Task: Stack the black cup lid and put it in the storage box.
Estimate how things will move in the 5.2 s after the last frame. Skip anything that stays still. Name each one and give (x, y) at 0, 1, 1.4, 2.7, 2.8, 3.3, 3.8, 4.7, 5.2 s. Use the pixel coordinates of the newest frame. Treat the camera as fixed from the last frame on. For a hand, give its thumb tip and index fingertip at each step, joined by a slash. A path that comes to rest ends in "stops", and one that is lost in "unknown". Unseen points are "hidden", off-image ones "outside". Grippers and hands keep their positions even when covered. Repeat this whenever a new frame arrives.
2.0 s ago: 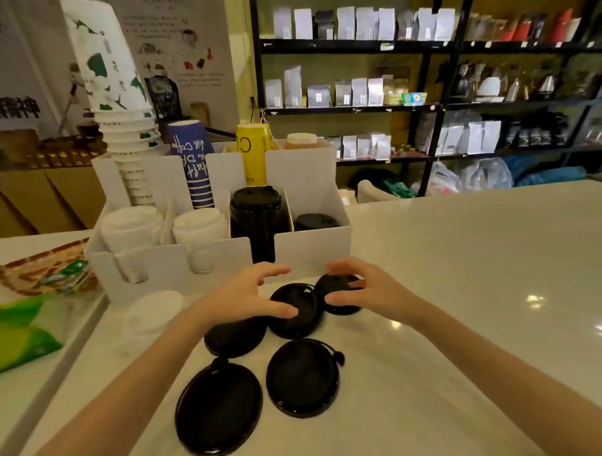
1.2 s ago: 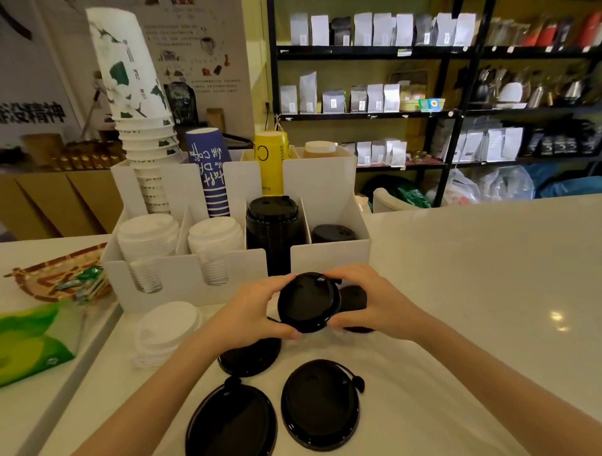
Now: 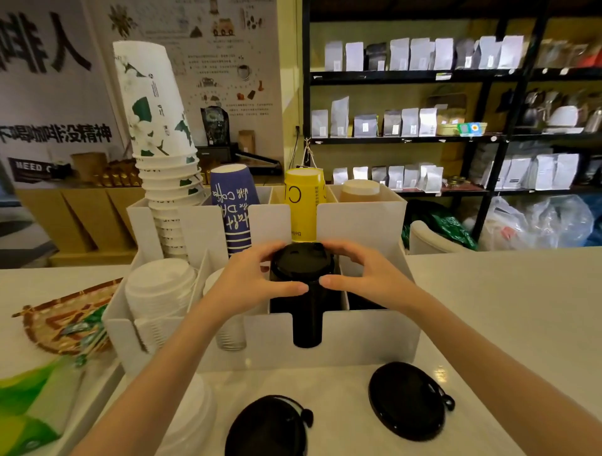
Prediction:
black cup lid: (407, 401) (409, 403) (412, 398) (303, 254) (303, 255) (303, 255) (303, 258) (296, 269) (296, 269)
black cup lid: (266, 433) (266, 433) (266, 433) (266, 433) (266, 433) (266, 433) (266, 433) (271, 436) (271, 383)
left hand: (308, 287)/(301, 243) (419, 454)/(398, 368) (423, 440)/(404, 369) (315, 273)/(288, 239) (317, 276)/(288, 243) (323, 274)/(291, 241) (324, 277)/(289, 242) outside/(270, 408) (280, 440)/(268, 365)
right hand: (320, 276)/(316, 242) (430, 444)/(426, 382) (429, 435)/(423, 371) (319, 266)/(312, 234) (321, 268)/(315, 232) (322, 262)/(310, 233) (324, 261)/(314, 233) outside/(273, 402) (284, 422)/(280, 340)

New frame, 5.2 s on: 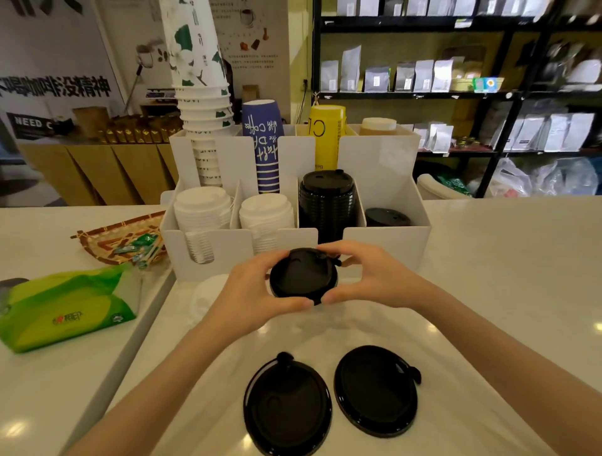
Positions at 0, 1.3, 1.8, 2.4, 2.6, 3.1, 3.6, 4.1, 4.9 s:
black cup lid: (304, 275) (328, 178) (330, 179) (331, 184) (331, 184) (331, 184) hidden hidden hidden
black cup lid: (375, 390) (375, 390) (375, 390) (375, 390) (376, 385) (364, 310) (343, 184) (342, 150) (322, 173)
left hand: (317, 303)/(308, 250) (346, 190)/(323, 161) (347, 200)/(316, 157) (398, 447)/(375, 333) (394, 450)/(376, 358) (379, 355)/(360, 278) (367, 205)/(330, 165) (362, 163)/(326, 130) (344, 178)/(307, 153)
right hand: (318, 296)/(310, 244) (346, 187)/(336, 162) (352, 191)/(354, 156) (385, 401)/(365, 328) (391, 440)/(370, 343) (380, 350)/(364, 277) (360, 199)/(346, 161) (355, 158)/(341, 120) (340, 171)/(336, 147)

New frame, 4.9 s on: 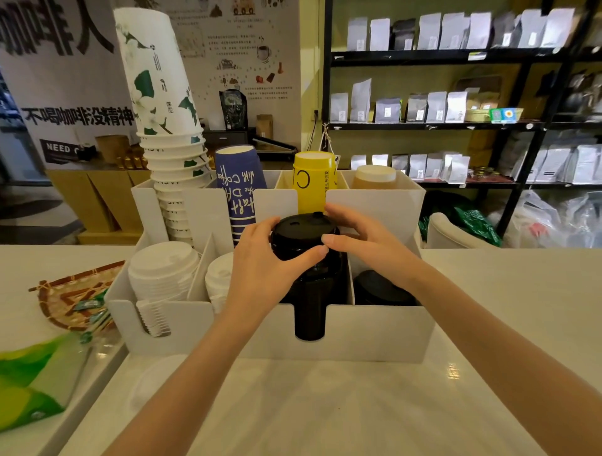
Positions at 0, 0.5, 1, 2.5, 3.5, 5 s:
black cup lid: hidden hidden hidden outside (289, 334) (308, 234)
left hand: (325, 247)/(284, 210) (322, 247)/(284, 215) (329, 270)/(292, 215) outside (277, 412)/(277, 302) (300, 250)/(300, 217)
right hand: (322, 234)/(321, 202) (321, 236)/(319, 208) (325, 243)/(324, 213) outside (290, 399)/(294, 309) (308, 250)/(325, 211)

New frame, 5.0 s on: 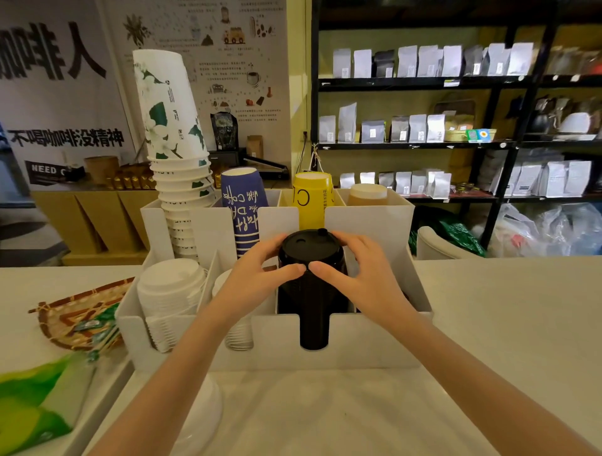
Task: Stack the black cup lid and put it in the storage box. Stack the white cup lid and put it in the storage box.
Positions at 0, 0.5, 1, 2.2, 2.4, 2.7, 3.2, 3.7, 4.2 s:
small stack of white cup lids: (196, 416) (196, 416) (196, 416) (215, 335) (215, 312) (227, 258) (234, 261) (237, 270) (237, 271)
left hand: (305, 263)/(305, 232) (260, 288)/(251, 246) outside/(151, 365) (212, 387)/(195, 299) (203, 366)/(191, 276) (232, 289)/(210, 230) (240, 286)/(228, 242) (245, 290)/(229, 258) (242, 292)/(229, 254)
right hand: (312, 262)/(326, 226) (292, 282)/(302, 242) outside/(201, 368) (205, 389)/(224, 303) (210, 362)/(229, 280) (226, 291)/(242, 233) (231, 287)/(247, 231) (235, 295)/(244, 252) (229, 297)/(246, 261)

